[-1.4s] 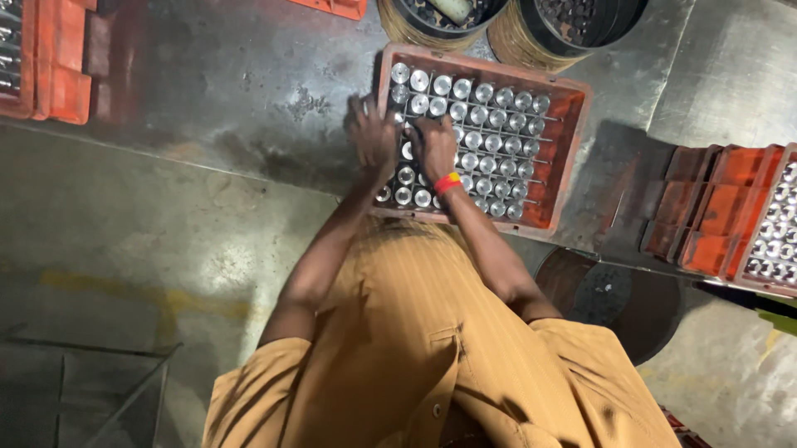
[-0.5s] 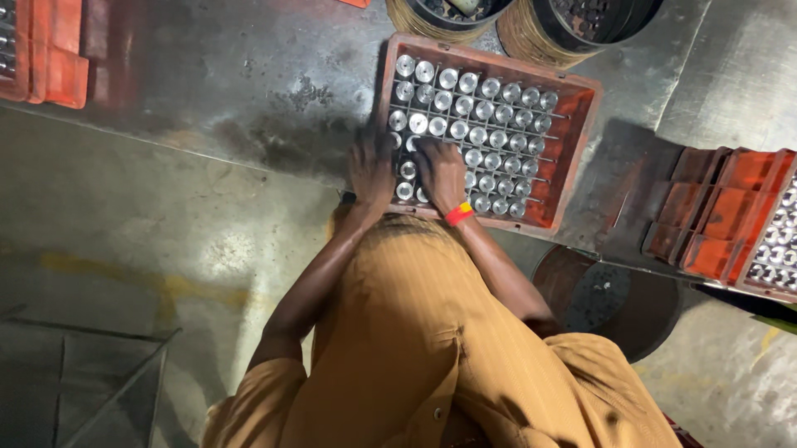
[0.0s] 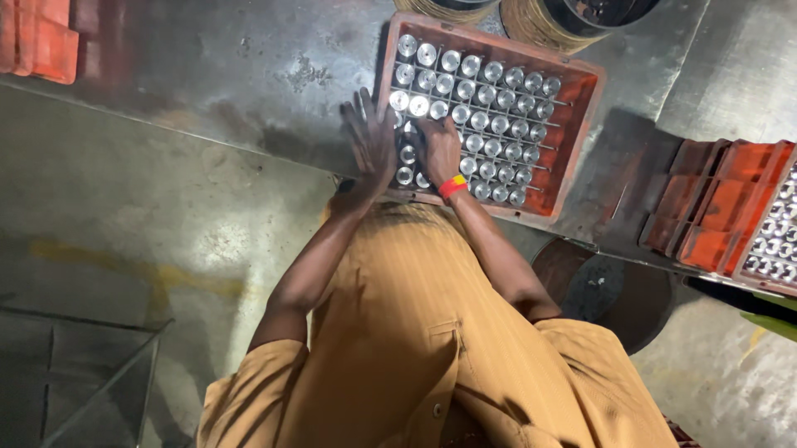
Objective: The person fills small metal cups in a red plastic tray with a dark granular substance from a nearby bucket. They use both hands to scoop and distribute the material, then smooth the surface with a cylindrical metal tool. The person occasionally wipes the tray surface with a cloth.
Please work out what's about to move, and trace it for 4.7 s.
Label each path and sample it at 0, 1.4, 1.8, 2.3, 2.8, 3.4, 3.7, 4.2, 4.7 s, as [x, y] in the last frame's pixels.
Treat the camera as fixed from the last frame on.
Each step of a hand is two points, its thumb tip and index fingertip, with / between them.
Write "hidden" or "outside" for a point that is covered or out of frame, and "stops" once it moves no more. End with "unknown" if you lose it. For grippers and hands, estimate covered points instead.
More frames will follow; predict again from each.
shiny metal cylinder: hidden [397, 151] [389, 167] [395, 155] [395, 155] [395, 155] hidden hidden hidden
shiny metal cylinder: [407, 154] [412, 157] [450, 160] [410, 153] stops
left hand: [389, 120]/[384, 100] [397, 158]/[389, 136] [393, 156]/[391, 149] [392, 188]/[406, 173] [392, 173]/[388, 171] [391, 193]/[400, 172] [384, 162]/[383, 148] [408, 122]/[405, 107] [459, 55]/[440, 33]
right hand: [411, 135]/[417, 124] [406, 162]/[411, 155] [456, 153]/[456, 143] [418, 181]/[421, 169] [441, 183]/[444, 172] [424, 188]/[419, 169] [404, 153]/[407, 132] [456, 111]/[461, 100] [461, 62]/[472, 55]

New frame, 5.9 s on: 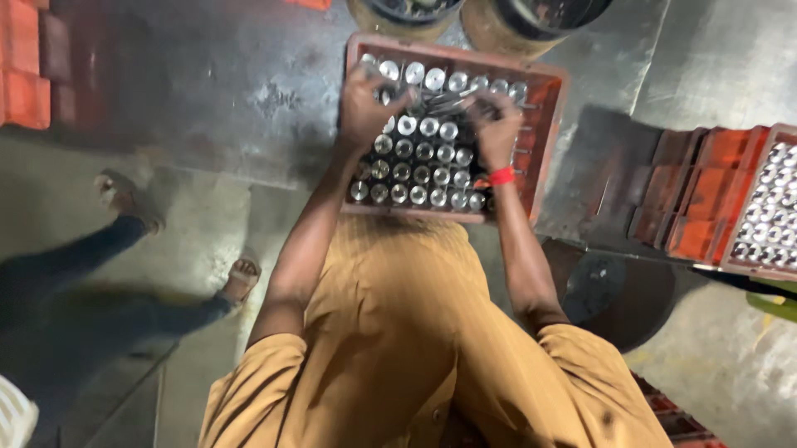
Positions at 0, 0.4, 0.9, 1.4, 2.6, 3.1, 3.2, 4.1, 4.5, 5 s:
shiny metal cylinder: hidden hidden hidden hidden hidden [382, 168] [397, 176] hidden hidden hidden
shiny metal cylinder: [421, 174] [421, 174] [421, 174] [421, 174] [421, 174] [442, 179] [455, 175] hidden hidden hidden
shiny metal cylinder: hidden hidden hidden hidden [418, 197] [418, 197] [418, 197] [419, 193] [461, 180] [417, 197]
left hand: [409, 91]/[397, 80] [400, 129]/[410, 97] [413, 124]/[407, 109] [400, 147]/[404, 120] [390, 179]/[407, 151] [394, 174]/[392, 158] [392, 157]/[390, 150] [398, 197]/[404, 187] [399, 165]/[400, 158] [405, 154]/[407, 143]
right hand: [463, 101]/[469, 93] [436, 124]/[449, 107] [432, 133]/[438, 122] [436, 144]/[445, 131] [436, 174]/[441, 154] [449, 174]/[450, 164] [457, 168]/[456, 156] [425, 203]/[422, 192] [453, 189]/[453, 175] [455, 169]/[451, 154]

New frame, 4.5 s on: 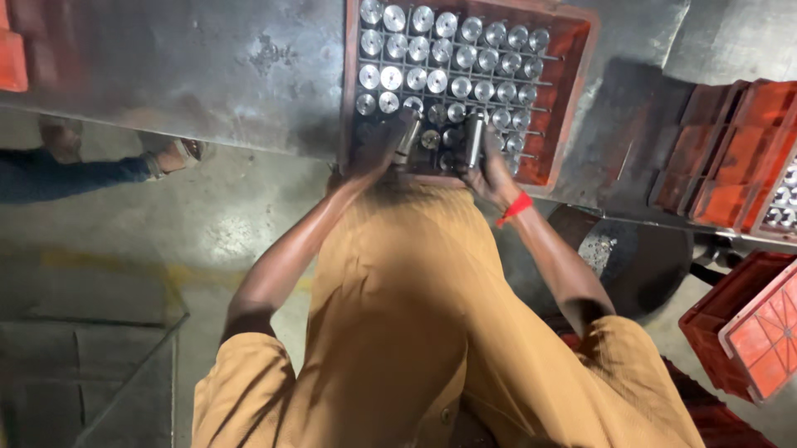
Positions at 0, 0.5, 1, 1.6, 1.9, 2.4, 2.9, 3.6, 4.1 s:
shiny metal cylinder: [406, 137] [404, 160] hidden hidden hidden hidden hidden hidden hidden
shiny metal cylinder: [473, 141] [425, 160] hidden hidden hidden hidden hidden hidden hidden
shiny metal cylinder: hidden hidden hidden [459, 40] [471, 28] stops
shiny metal cylinder: hidden hidden hidden [507, 56] [496, 30] stops
left hand: [405, 125]/[406, 118] [412, 112]/[414, 100] [490, 21]/outside [459, 49]/[448, 24] [447, 63]/[450, 46] [470, 53]/[454, 36] [447, 86]/[459, 53] [451, 75]/[442, 65] [438, 114]/[455, 86]
right hand: [463, 151]/[464, 136] [466, 128]/[462, 112] [479, 21]/[495, 1] [485, 59]/[501, 39] [484, 74]/[488, 62] [493, 60]/[501, 52] [480, 80]/[495, 60] [520, 86]/[520, 73] [485, 122]/[487, 104]

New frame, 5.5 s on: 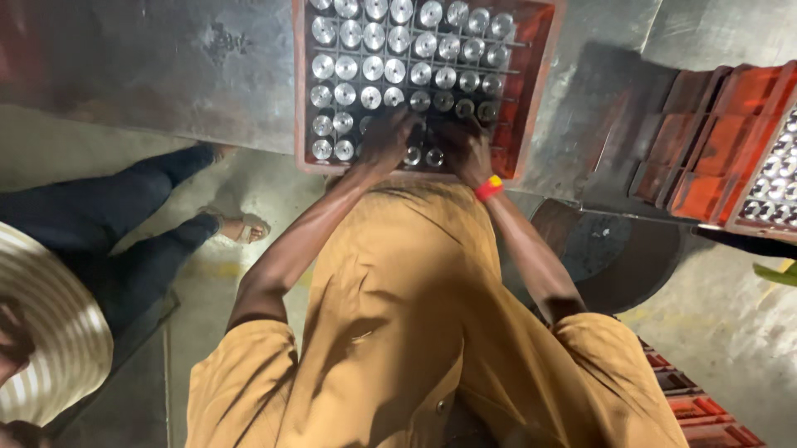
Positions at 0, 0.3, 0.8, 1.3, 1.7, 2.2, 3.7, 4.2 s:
shiny metal cylinder: [442, 129] [482, 133] [436, 131] hidden hidden hidden hidden hidden
left hand: [402, 134]/[418, 115] [413, 114]/[411, 100] [395, 153]/[415, 137] [403, 150]/[407, 141] [411, 146]/[413, 133] [420, 100]/[417, 84] [454, 43]/[467, 12] [475, 45]/[462, 30]
right hand: [443, 143]/[441, 129] [476, 130]/[479, 111] [448, 158]/[445, 142] [460, 160]/[459, 144] [453, 157]/[453, 139] [535, 75]/[518, 64] [500, 44]/[504, 25] [496, 55]/[502, 46]

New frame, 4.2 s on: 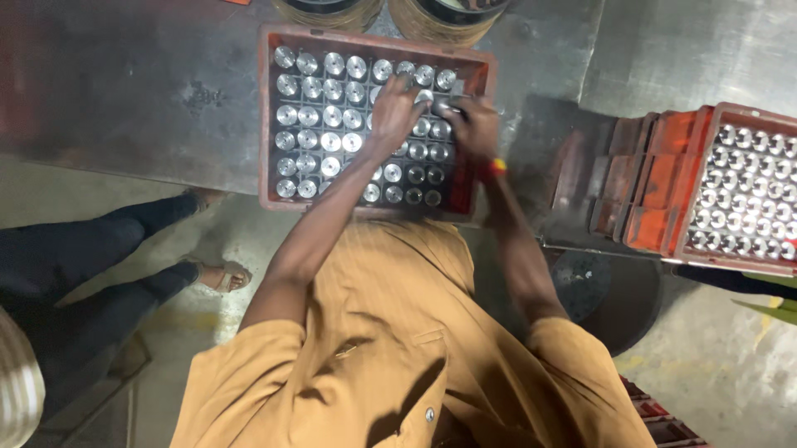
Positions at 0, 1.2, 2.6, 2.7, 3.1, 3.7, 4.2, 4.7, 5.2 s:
shiny metal cylinder: hidden hidden [477, 156] [462, 163] [439, 154] [439, 154] hidden hidden hidden
left hand: [431, 101]/[420, 89] [422, 125]/[418, 110] [415, 131]/[411, 117] [415, 152]/[411, 133] [397, 182]/[412, 162] [406, 157]/[407, 146] [419, 211]/[423, 187] [418, 189]/[417, 172] [420, 198]/[423, 178]
right hand: [450, 109]/[455, 101] [448, 133]/[453, 124] [483, 149]/[477, 138] [457, 159]/[458, 144] [440, 185]/[441, 168] [471, 181]/[476, 162] [451, 201]/[450, 190] [475, 194]/[472, 185] [448, 208]/[446, 192]

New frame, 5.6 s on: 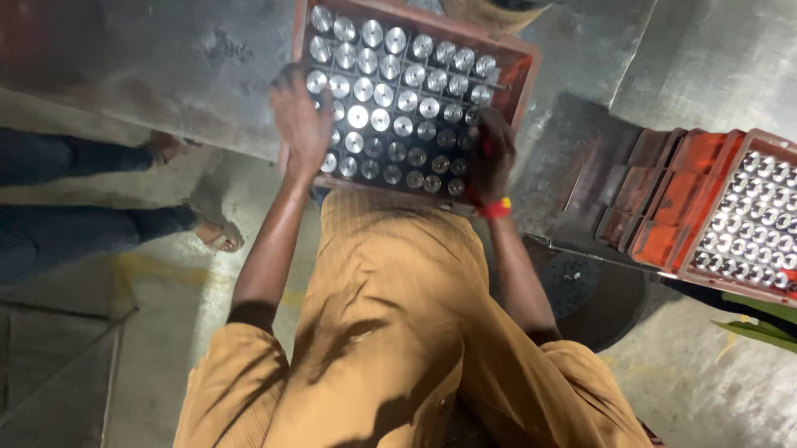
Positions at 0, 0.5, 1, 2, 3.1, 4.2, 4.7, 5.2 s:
left hand: [333, 91]/[306, 69] [327, 57]/[307, 68] [322, 68]/[308, 71] [316, 77]/[300, 80] [317, 72]/[302, 81] [317, 55]/[304, 68] [323, 52]/[307, 67] [314, 50]/[295, 50]
right hand: [470, 139]/[476, 122] [502, 18]/[466, 48] outside outside [466, 8]/outside outside outside outside

